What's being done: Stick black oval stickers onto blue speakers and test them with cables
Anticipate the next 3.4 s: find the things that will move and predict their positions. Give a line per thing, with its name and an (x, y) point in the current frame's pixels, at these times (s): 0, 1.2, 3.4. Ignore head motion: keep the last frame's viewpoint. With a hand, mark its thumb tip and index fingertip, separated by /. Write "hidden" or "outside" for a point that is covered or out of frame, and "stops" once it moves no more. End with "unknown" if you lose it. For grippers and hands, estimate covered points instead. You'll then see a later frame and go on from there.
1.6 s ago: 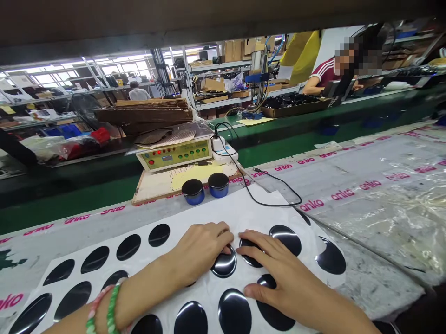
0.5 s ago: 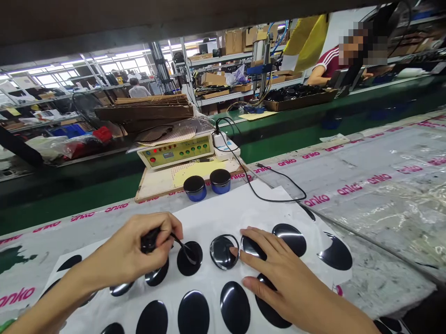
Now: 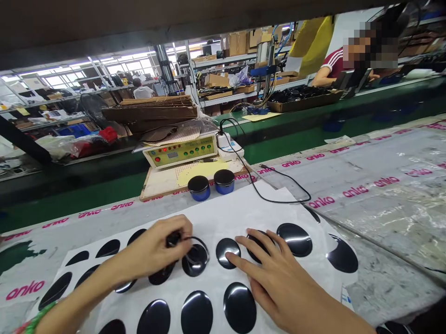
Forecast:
bunch of black sticker offcut rings: (184, 246) (254, 249) (239, 284)
left hand: (190, 239)/(183, 245) (254, 237)/(258, 240) (241, 260)/(267, 244)
right hand: (259, 276)/(226, 258) (276, 260)/(267, 240) (334, 237)/(331, 220)

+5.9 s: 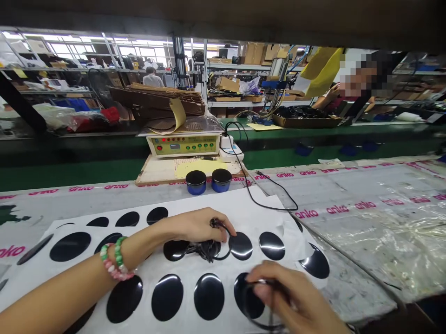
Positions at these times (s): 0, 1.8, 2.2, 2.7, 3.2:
bunch of black sticker offcut rings: (208, 245) hidden hidden hidden outside

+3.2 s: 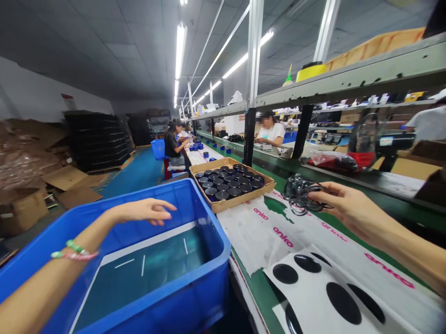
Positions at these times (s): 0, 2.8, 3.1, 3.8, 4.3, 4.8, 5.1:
left hand: (179, 208)/(184, 205) outside unknown

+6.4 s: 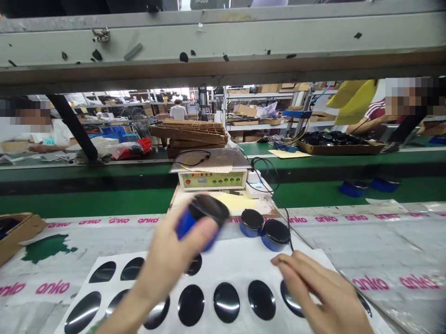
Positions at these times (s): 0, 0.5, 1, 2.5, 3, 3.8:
black charging cable: (289, 237) (296, 240) (295, 237) (291, 241) (283, 243) (240, 291)
round blue speaker with black top: (202, 222) (254, 279) (257, 284) (259, 287) (257, 285) (155, 193)
left hand: (226, 230)/(217, 204) (251, 286)/(258, 242) (255, 282)/(258, 248) (258, 287)/(263, 251) (254, 288)/(262, 251) (174, 200)/(154, 172)
right hand: (286, 267)/(276, 267) (271, 285)/(294, 299) (274, 285)/(291, 300) (288, 309)/(305, 315) (282, 305)/(299, 317) (206, 233)/(202, 232)

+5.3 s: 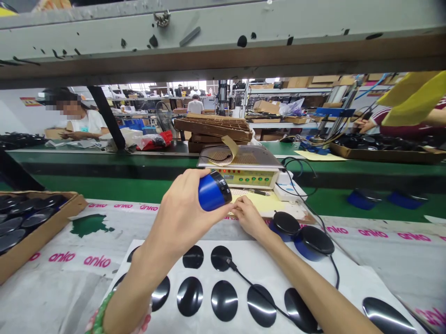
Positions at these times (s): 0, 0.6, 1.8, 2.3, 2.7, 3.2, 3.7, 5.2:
black charging cable: (336, 274) (336, 274) (336, 274) (336, 274) (336, 274) (428, 317) hidden hidden
round blue speaker with black top: (284, 226) (284, 226) (284, 226) (284, 226) (284, 226) (284, 227) (288, 254) (290, 296)
right hand: (228, 206)/(228, 201) (247, 184)/(245, 190) unknown

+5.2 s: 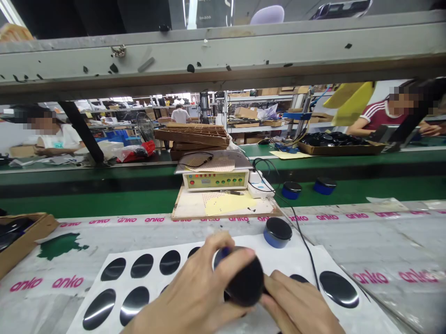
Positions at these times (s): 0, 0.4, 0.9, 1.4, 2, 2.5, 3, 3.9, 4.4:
black charging cable: hidden (304, 239) (317, 244) (314, 235) (308, 246) (311, 249) (315, 252) (290, 208) (305, 227)
round blue speaker with black top: (240, 276) (204, 236) (198, 228) stops
round blue speaker with black top: (277, 232) (277, 232) (282, 247) (259, 257) (276, 276) (273, 277) (251, 256) (236, 224) (236, 224)
round blue speaker with black top: (291, 190) (291, 190) (291, 190) (291, 190) (291, 190) (291, 190) (291, 190) (278, 251) (258, 252)
left hand: (238, 295)/(257, 262) (223, 234)/(222, 210) (279, 232)/(289, 228) (255, 226)/(268, 228) (278, 309)/(308, 280) (268, 301)/(307, 308) (244, 267)/(255, 230) (264, 205)/(286, 212) (252, 218)/(260, 216)

